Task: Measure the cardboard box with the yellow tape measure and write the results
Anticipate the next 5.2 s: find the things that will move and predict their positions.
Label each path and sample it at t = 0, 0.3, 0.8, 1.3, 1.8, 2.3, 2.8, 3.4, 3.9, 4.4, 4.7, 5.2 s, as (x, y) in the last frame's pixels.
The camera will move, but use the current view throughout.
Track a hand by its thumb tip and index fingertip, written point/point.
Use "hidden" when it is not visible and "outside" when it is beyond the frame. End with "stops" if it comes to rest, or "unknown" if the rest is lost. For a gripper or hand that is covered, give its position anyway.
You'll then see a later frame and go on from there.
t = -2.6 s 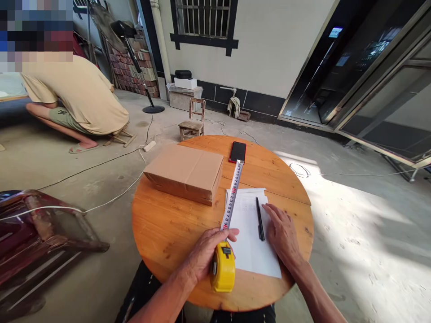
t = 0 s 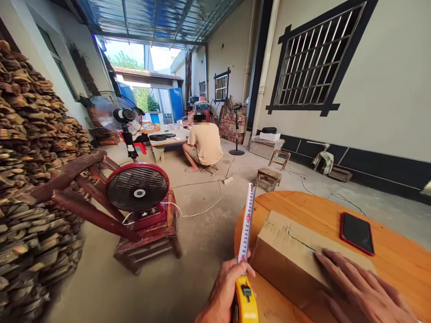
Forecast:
yellow tape measure: (246, 302) (236, 309) outside (223, 249) (244, 220) (249, 214) (243, 215) (243, 215) (242, 215) (244, 216) (244, 216) (243, 213)
left hand: (245, 261)/(250, 267) (242, 264)/(246, 274) (252, 292)/(252, 316) (258, 245)/(246, 262) (274, 234)/(261, 243) (275, 231)/(262, 235) (270, 231)/(258, 233) (265, 227)/(258, 231) (264, 226)/(258, 231) (265, 228)/(257, 231) (266, 227)/(256, 231) (271, 218)/(265, 224)
right hand: (329, 289)/(316, 256) (333, 297)/(326, 265) (375, 322)/(380, 273) outside/(391, 281) outside/(414, 298) outside/(397, 279) (384, 322)/(367, 299) (377, 319)/(366, 299) (376, 318)/(366, 300) (379, 318)/(370, 298) outside outside

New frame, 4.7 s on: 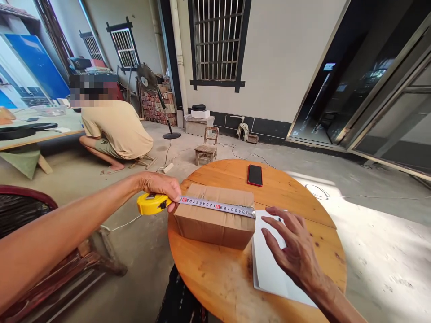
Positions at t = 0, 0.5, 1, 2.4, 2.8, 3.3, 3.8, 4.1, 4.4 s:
yellow tape measure: (153, 203) (144, 201) (154, 309) (159, 316) outside (148, 313) (162, 298) (168, 291) (176, 290)
left hand: (179, 203)/(171, 210) (177, 193)/(176, 201) (175, 271)/(175, 281) (177, 279)/(179, 286) (179, 281)/(179, 287) (162, 266)/(169, 274) unknown
right hand: (268, 231)/(261, 221) (283, 243)/(279, 228) (239, 238)/(240, 192) (235, 245)/(241, 203) (234, 244)/(241, 203) (238, 220)/(243, 193) (243, 187)/(241, 186) (257, 204)/(253, 200) (292, 233)/(284, 219)

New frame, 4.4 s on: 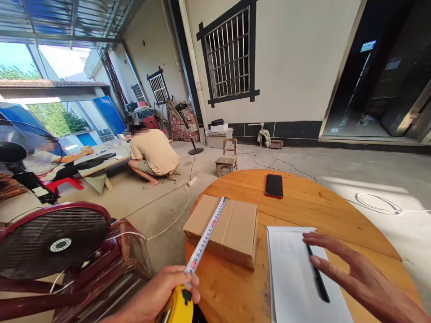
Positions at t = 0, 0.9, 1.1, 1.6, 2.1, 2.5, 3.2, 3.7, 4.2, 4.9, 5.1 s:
yellow tape measure: (180, 306) (180, 322) (169, 299) (187, 263) outside outside (289, 296) (284, 306) (284, 306) (291, 303) (285, 298)
black pen: (317, 271) (317, 271) (317, 271) (317, 271) (315, 268) (371, 280) (342, 238) (310, 233) (332, 262) (338, 274) (335, 273)
left hand: (194, 274)/(197, 281) (196, 269)/(200, 276) (178, 253)/(184, 255) (188, 235)/(192, 234) (212, 286)/(220, 293) (281, 295)/(290, 312) (293, 260)/(293, 267) (284, 265)/(287, 274) (282, 266)/(287, 277) (289, 263)/(294, 273) (286, 262)/(291, 272)
right hand: (314, 260)/(306, 241) (348, 285)/(334, 262) (303, 285)/(293, 262) (253, 259)/(255, 227) (338, 284)/(320, 280) (367, 285)/(355, 276) (330, 235)/(323, 231) (305, 233)/(299, 229) (316, 253)/(310, 258) (312, 262)/(309, 266) (311, 262)/(307, 265)

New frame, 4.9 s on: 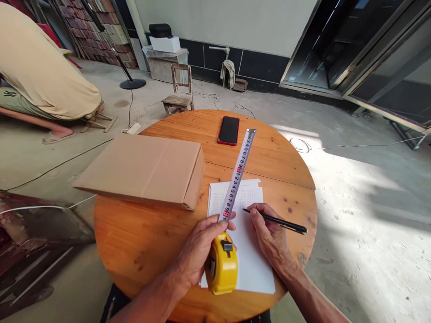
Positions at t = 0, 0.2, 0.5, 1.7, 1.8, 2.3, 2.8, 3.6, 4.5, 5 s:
yellow tape measure: (223, 264) (218, 260) stops

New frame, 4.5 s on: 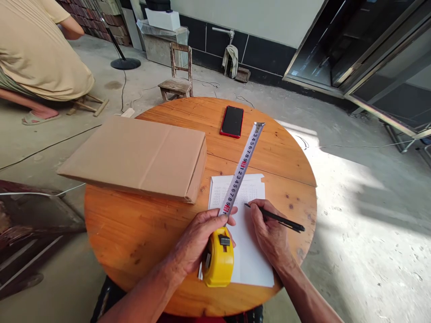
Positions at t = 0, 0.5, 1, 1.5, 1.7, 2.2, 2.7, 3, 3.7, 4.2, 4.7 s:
black pen: (275, 217) (276, 218) (279, 217) (279, 217) (277, 218) (282, 217) (279, 216) (279, 216) (291, 219) (255, 210) (241, 200)
left hand: (228, 215)/(233, 226) (229, 215)/(233, 224) (230, 215)/(234, 225) (229, 215)/(233, 224) (229, 215)/(234, 224) (229, 215)/(234, 224) (228, 215)/(234, 225) (229, 216)/(234, 225) (230, 216)/(235, 224) (234, 220)/(235, 226) (237, 232)/(239, 229)
right hand: (254, 206)/(249, 207) (254, 207)/(250, 209) (258, 206)/(253, 207) (257, 206)/(252, 207) (256, 206)/(251, 207) (259, 206)/(254, 207) (257, 206)/(253, 206) (257, 206)/(253, 207) (270, 203)/(265, 198) (262, 210)/(255, 189) (280, 209)/(269, 195)

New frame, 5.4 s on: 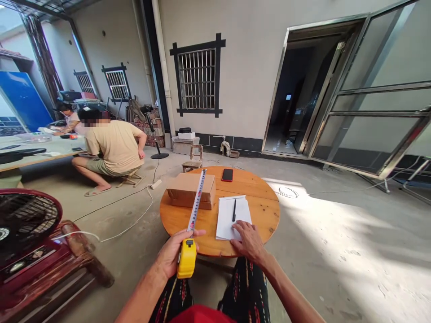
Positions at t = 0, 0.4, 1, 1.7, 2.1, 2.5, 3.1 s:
yellow tape measure: (187, 257) (165, 274) (169, 280) (164, 267) (145, 249) (159, 210) (166, 210)
left hand: (195, 232)/(198, 233) (177, 244)/(182, 245) (182, 247)/(186, 250) (172, 238)/(175, 239) (152, 223)/(155, 223) (159, 196)/(162, 197) (167, 195)/(170, 197)
right hand: (235, 240)/(233, 228) (237, 234)/(234, 225) (233, 256)/(228, 250) (222, 253)/(218, 247) (216, 226)/(212, 221) (214, 202)/(216, 194) (208, 199)/(213, 189)

